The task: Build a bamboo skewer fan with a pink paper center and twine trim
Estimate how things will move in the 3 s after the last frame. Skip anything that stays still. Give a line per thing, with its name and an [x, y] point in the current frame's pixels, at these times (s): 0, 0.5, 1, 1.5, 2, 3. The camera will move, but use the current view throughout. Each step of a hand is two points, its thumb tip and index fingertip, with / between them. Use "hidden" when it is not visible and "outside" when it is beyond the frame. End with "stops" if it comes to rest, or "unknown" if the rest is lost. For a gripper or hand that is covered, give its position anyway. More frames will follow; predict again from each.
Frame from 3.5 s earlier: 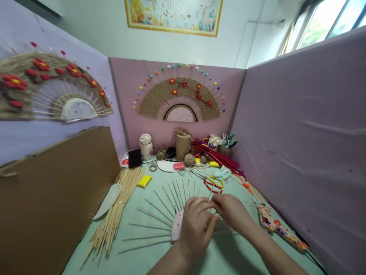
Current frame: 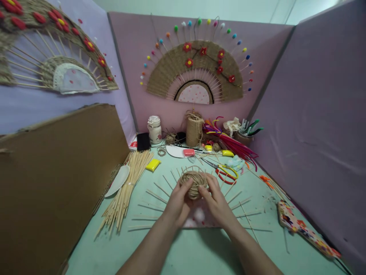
ball of jute twine: [193, 184] [197, 187] [191, 185] [196, 190] [198, 190] [191, 185]
left hand: [193, 178]/[194, 174] [196, 183]/[194, 176] [181, 176]/[193, 177] [189, 183]/[202, 186] [190, 181]/[196, 179] [184, 179]/[193, 178]
right hand: [199, 185]/[197, 175] [212, 183]/[210, 183] [217, 185]/[212, 180] [204, 195]/[203, 180] [207, 187]/[204, 183] [250, 176]/[248, 176]

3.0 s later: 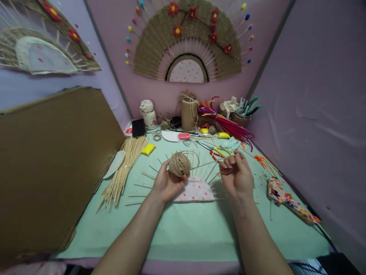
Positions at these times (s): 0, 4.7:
ball of jute twine: [180, 165] [202, 140]
left hand: [174, 160]/[184, 159] [163, 215]/[166, 215]
right hand: [237, 153]/[236, 153] [247, 49]/[245, 69]

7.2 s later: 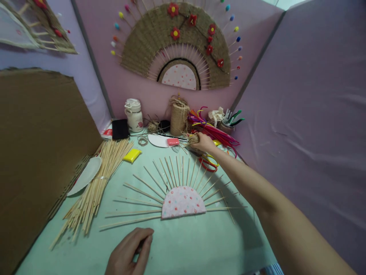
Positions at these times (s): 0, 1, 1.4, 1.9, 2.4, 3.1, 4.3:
ball of jute twine: [193, 140] [210, 122] [196, 137] [198, 146] [198, 146] [197, 144] [230, 176]
left hand: [150, 241]/[152, 235] [164, 191]/[166, 186] [154, 190]/[159, 188] [161, 194]/[163, 187] [171, 216]/[173, 190] [174, 215]/[172, 190] [225, 250]/[216, 222]
right hand: [192, 144]/[196, 136] [208, 126]/[212, 112] [199, 140]/[202, 128] [210, 151]/[211, 140] [202, 214]/[197, 196] [201, 150]/[202, 138] [236, 176]/[227, 170]

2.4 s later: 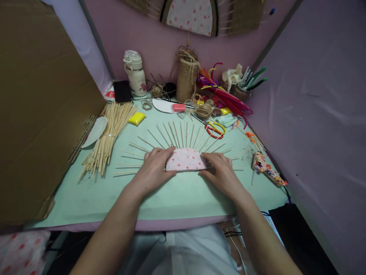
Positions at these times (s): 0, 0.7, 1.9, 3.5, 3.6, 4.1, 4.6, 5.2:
ball of jute twine: [204, 109] [204, 109] [235, 132] [205, 111] stops
left hand: [173, 170]/[175, 149] [175, 169]/[175, 149] [220, 189]/[214, 173] [130, 154]/[127, 150] [130, 157]/[125, 154] [117, 118]/[119, 118] [198, 155]/[199, 157] [172, 155]/[178, 152]
right hand: [201, 171]/[198, 156] [207, 116]/[209, 103] [243, 132]/[235, 127] [343, 214]/[333, 205] [323, 201]/[314, 195] [206, 152]/[202, 146] [200, 163]/[200, 156] [213, 165]/[213, 166]

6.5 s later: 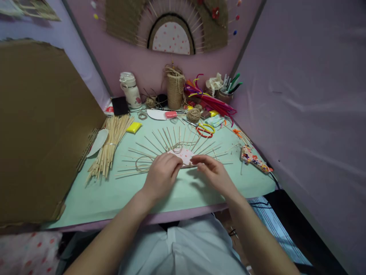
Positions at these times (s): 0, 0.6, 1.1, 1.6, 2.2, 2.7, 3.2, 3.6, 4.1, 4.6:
red and yellow scissors: [204, 129] [204, 129] [204, 129] [204, 129] [202, 129] [234, 118] [231, 188] [205, 196] [203, 196] [230, 135]
left hand: [179, 163]/[180, 166] [182, 173]/[182, 176] [179, 172]/[180, 176] [194, 169]/[196, 173] [185, 164]/[186, 167] [181, 163]/[183, 164] [177, 160]/[177, 155] [180, 163]/[175, 159] [183, 167]/[178, 163] [179, 162]/[175, 158]
right hand: [198, 162]/[194, 158] [197, 173]/[193, 173] [201, 167]/[200, 171] [198, 167]/[197, 172] [202, 128]/[203, 126] [242, 124]/[242, 122] [224, 201]/[217, 192] [198, 207]/[207, 203] [197, 194]/[209, 202] [229, 138]/[233, 140]

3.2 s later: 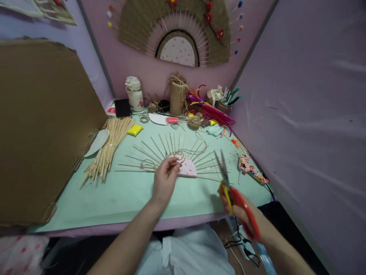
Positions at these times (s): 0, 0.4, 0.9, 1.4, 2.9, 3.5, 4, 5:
red and yellow scissors: [232, 197] [205, 205] [203, 204] [230, 145] [225, 136] [225, 136] [225, 136] hidden
left hand: [178, 166]/[178, 161] [181, 169]/[176, 165] [183, 173]/[179, 169] [179, 168]/[176, 164] [178, 168]/[179, 166] [186, 193]/[188, 186] [153, 126]/[156, 126] [132, 133]/[135, 133]
right hand: [224, 211]/[216, 201] [197, 216]/[205, 212] [196, 202]/[207, 211] [228, 148]/[232, 150] [254, 244]/[247, 239] [201, 183]/[200, 189] [193, 150]/[192, 151] [172, 112]/[170, 106]

